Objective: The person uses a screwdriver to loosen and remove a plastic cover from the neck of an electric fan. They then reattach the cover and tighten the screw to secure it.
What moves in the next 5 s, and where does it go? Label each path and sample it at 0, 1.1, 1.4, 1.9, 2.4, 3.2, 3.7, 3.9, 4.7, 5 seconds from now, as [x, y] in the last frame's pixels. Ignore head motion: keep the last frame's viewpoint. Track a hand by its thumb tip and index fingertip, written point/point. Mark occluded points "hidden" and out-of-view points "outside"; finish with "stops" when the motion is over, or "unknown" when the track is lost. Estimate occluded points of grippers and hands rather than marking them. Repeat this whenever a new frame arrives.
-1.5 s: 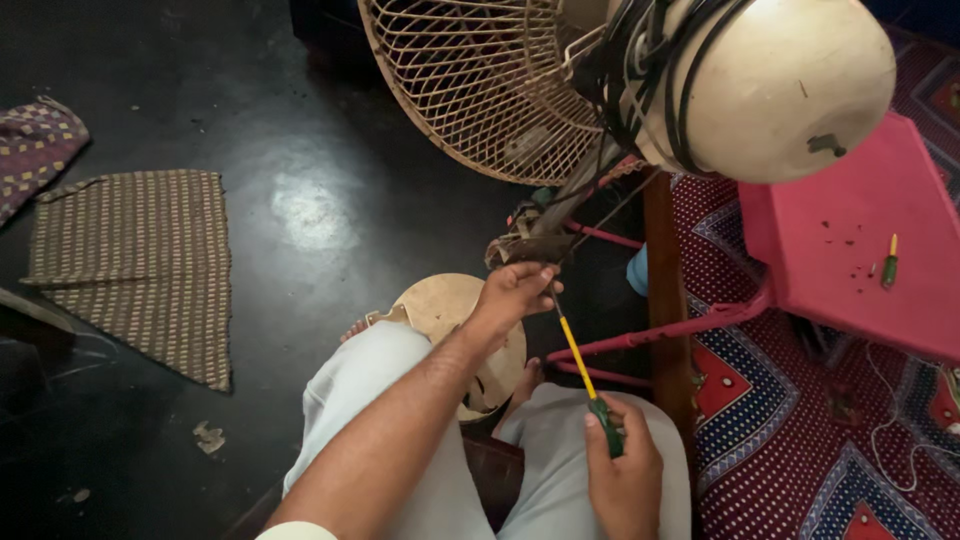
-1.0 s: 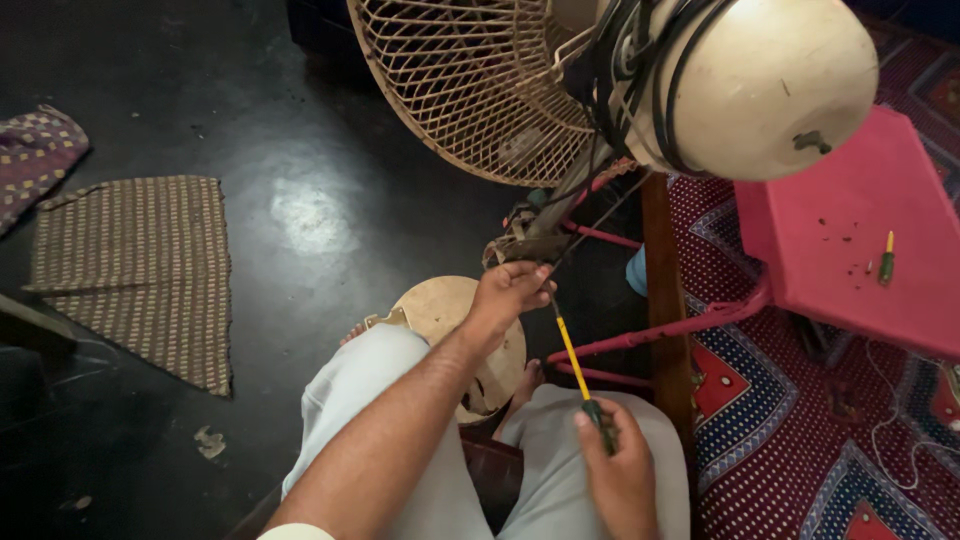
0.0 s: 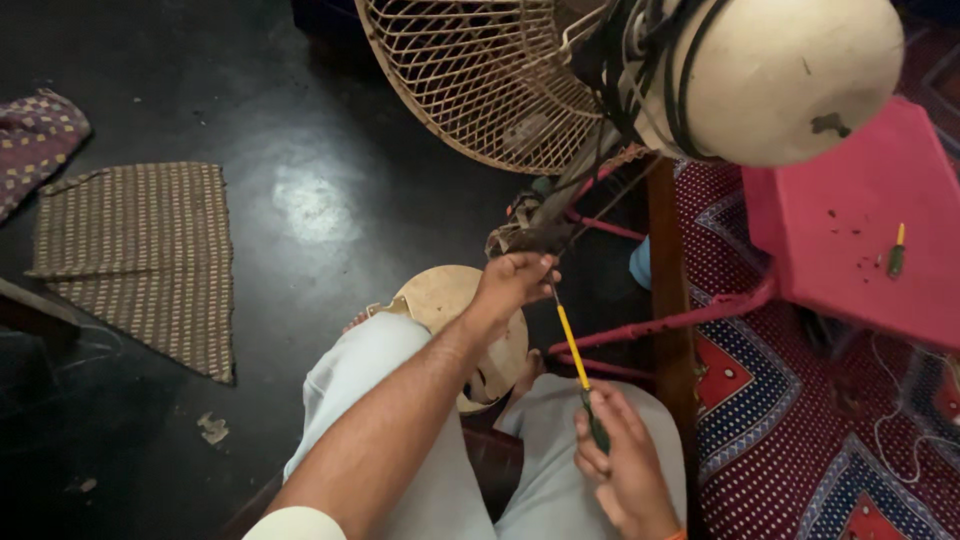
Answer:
right hand: [599, 399]/[585, 390] [583, 409]/[594, 385] [596, 407]/[568, 398] [595, 401]/[561, 387] [591, 401]/[583, 385] [581, 394]/[573, 381] [578, 396]/[571, 387] [577, 397]/[571, 389] [591, 385]/[567, 378] [578, 395]/[584, 376]

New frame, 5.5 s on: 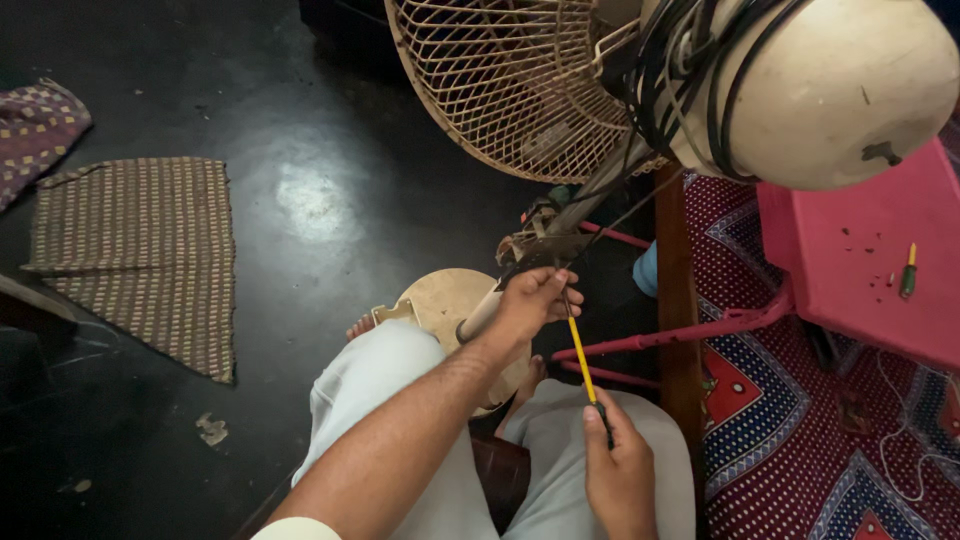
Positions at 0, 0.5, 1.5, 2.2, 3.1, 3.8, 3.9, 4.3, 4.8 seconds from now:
long yellow screwdriver with green handle: [583, 364] [583, 366] [579, 364] [577, 360] [581, 357] [779, 440] [790, 461] [762, 483] [600, 394]
left hand: [561, 274]/[574, 282] [563, 274]/[576, 283] [560, 274]/[575, 281] [559, 271]/[571, 282] [561, 268]/[572, 281] [546, 272]/[536, 241] [545, 270]/[534, 248] [536, 266]/[529, 261] [531, 268]/[502, 255]
right hand: [590, 414]/[598, 395] [587, 413]/[595, 391] [585, 405]/[591, 386] [598, 401]/[569, 389] [599, 389]/[571, 379] [772, 486]/[760, 466] [781, 500]/[769, 485] [754, 517]/[747, 501] [611, 450]/[612, 418]

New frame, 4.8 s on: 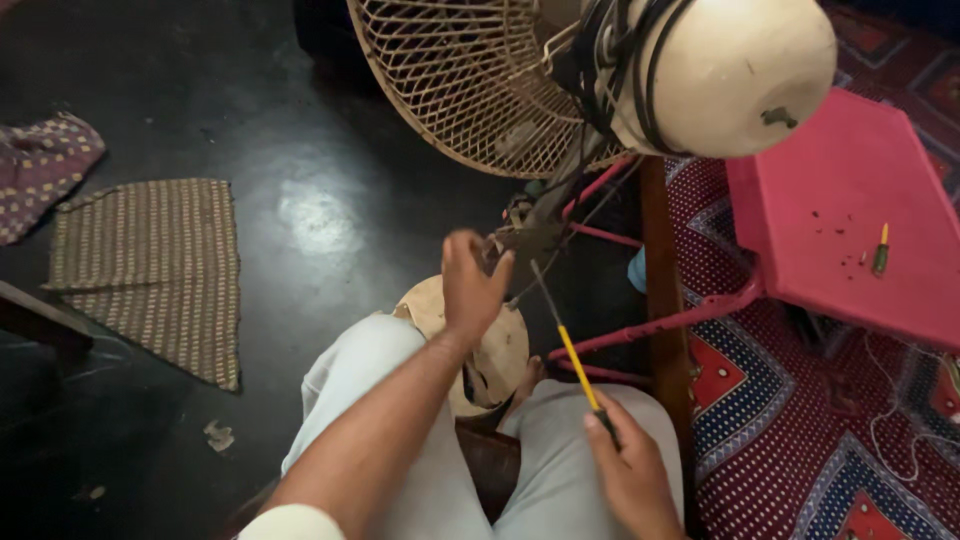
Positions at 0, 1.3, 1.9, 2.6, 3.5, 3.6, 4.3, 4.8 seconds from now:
long yellow screwdriver with green handle: [579, 370] [571, 353] [578, 351] [573, 337] [591, 361] [640, 388] hidden hidden
cream plastic switch cover: [401, 312] [401, 312] [401, 312] [401, 312] [401, 312] [401, 312] [401, 312] [423, 339]
cream pedestal fan with wrapped cord: [574, 162] [587, 166] [583, 167] [575, 158] [608, 154] [612, 150] [591, 159] [591, 159]
left hand: [506, 254]/[479, 243] [543, 274]/[553, 284] [542, 271]/[551, 281] [540, 265]/[555, 269] [492, 250]/[473, 240] [485, 257]/[467, 236] [431, 262]/[418, 242] [389, 356]/[400, 333]
right hand: [589, 422]/[592, 394] [576, 390]/[565, 368] [589, 384]/[581, 366] [579, 380]/[585, 378] [621, 404]/[621, 407] [676, 438]/[678, 424] [738, 447]/[744, 441] [459, 376]/[453, 368]

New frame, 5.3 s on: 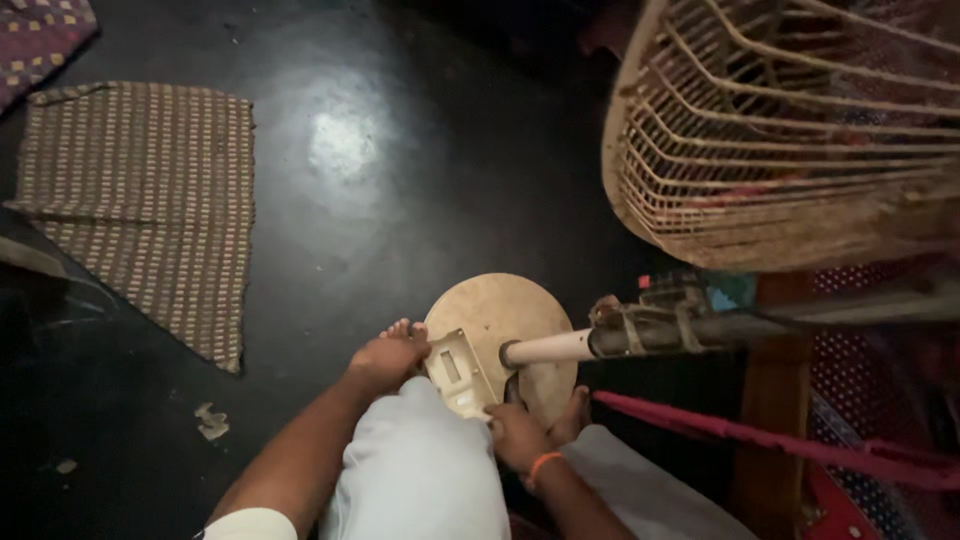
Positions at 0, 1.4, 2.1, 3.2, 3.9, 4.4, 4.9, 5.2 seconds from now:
cream plastic switch cover: [458, 374] [516, 291] [517, 277] [597, 279] [644, 276] [653, 285] stops
left hand: [414, 360]/[422, 332] [470, 293]/[483, 266] [497, 288]/[482, 228] [601, 306]/[582, 221] [624, 315]/[624, 216] [611, 320]/[624, 222] [610, 322]/[622, 221] [612, 323]/[628, 228]
right hand: [489, 424]/[483, 409] [524, 345]/[536, 312] [534, 346]/[538, 315] [678, 347]/[677, 331] [673, 339]/[678, 301] [702, 341]/[670, 323] [758, 355]/[783, 331] [737, 313]/[734, 297]

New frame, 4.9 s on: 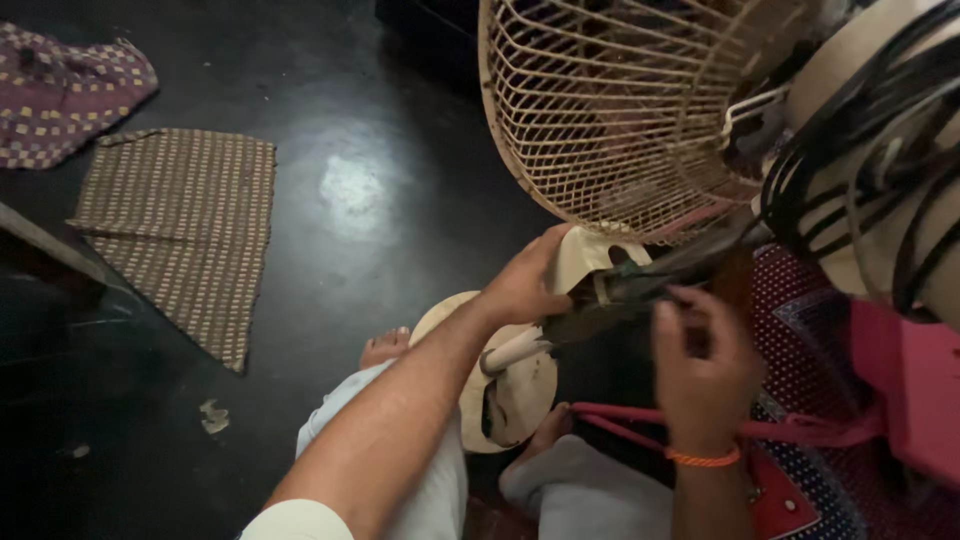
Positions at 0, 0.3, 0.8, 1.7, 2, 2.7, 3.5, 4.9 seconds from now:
cream pedestal fan with wrapped cord: [725, 240] [725, 240] [725, 240] [725, 240] [725, 240] [711, 236] [701, 232] [695, 236]
left hand: [567, 304]/[575, 223] [568, 304]/[580, 228] [569, 314]/[590, 233] [571, 330]/[585, 238] [590, 331]/[587, 239] [599, 320]/[598, 235] [613, 312]/[597, 238] [604, 320]/[595, 239]
right hand: [660, 305]/[681, 289] [636, 265]/[638, 258] [710, 267]/[692, 235] [671, 323]/[693, 296] [642, 321]/[663, 285] [629, 317]/[638, 284] [601, 315]/[597, 281] [604, 315]/[571, 310]

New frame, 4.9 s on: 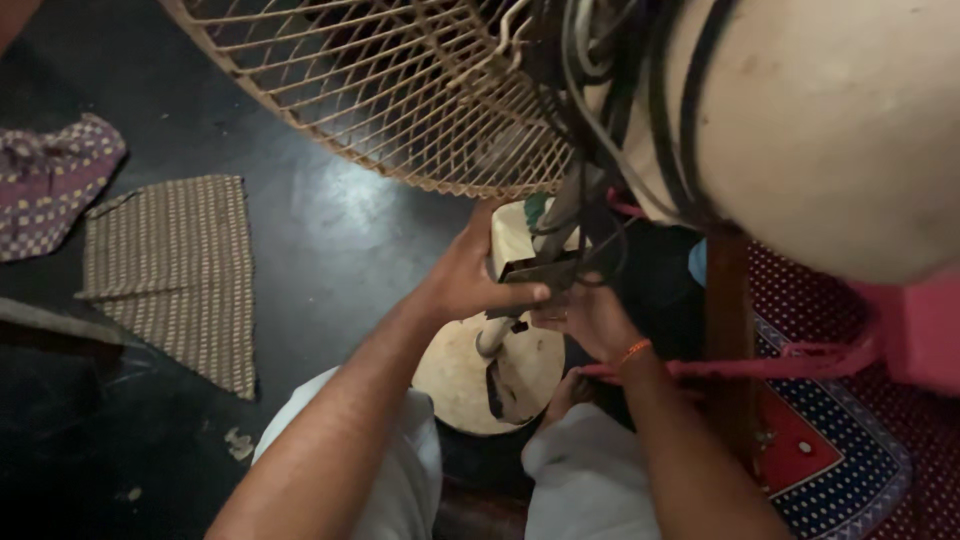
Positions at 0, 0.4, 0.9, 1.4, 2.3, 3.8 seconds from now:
cream pedestal fan with wrapped cord: [576, 180] [576, 187] [598, 174] [607, 175] [564, 185] [534, 176]
left hand: [537, 293]/[516, 200] [512, 244]/[508, 196] [530, 279]/[504, 192] [544, 286]/[513, 194] [540, 288]/[511, 197] [484, 272]/[491, 198]
right hand: [571, 276]/[537, 277] [548, 278]/[537, 263] [558, 256]/[541, 247] [566, 254]/[545, 248] [539, 305]/[527, 284] [573, 282]/[571, 265]

